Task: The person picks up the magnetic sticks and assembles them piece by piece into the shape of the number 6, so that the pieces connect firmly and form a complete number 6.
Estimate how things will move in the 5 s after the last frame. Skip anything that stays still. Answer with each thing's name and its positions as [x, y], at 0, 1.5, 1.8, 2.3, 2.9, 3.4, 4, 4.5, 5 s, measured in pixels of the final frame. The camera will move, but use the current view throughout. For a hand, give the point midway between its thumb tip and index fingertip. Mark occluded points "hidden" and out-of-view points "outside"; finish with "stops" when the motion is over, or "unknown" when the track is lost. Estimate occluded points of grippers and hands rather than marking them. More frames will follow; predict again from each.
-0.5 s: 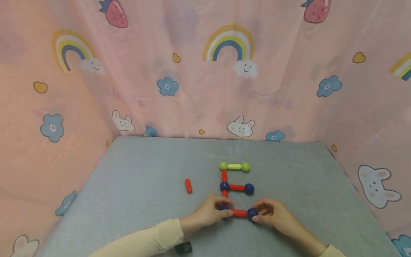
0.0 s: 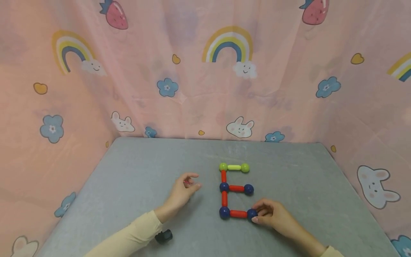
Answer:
red magnetic stick: hidden [190, 186] [191, 186] [195, 186] [226, 190] [248, 200] stops
left hand: [206, 180] [198, 183] [199, 183] [203, 183] [234, 185] [253, 193] stops

